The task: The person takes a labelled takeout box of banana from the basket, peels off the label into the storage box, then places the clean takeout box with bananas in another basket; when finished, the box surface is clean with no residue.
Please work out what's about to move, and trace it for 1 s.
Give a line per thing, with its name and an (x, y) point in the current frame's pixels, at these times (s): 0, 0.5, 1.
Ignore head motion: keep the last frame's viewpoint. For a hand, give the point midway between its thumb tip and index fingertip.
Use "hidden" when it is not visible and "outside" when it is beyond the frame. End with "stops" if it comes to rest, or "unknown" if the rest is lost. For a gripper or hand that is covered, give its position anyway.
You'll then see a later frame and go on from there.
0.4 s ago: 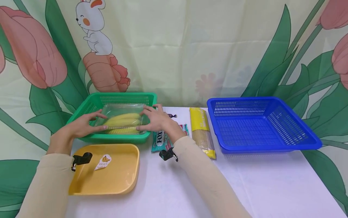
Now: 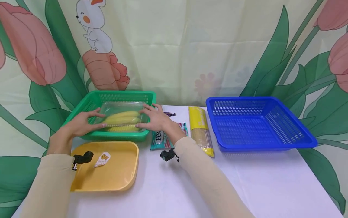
left hand: (105, 122) (102, 116) (110, 116)
right hand: (138, 119) (141, 119) (152, 129)

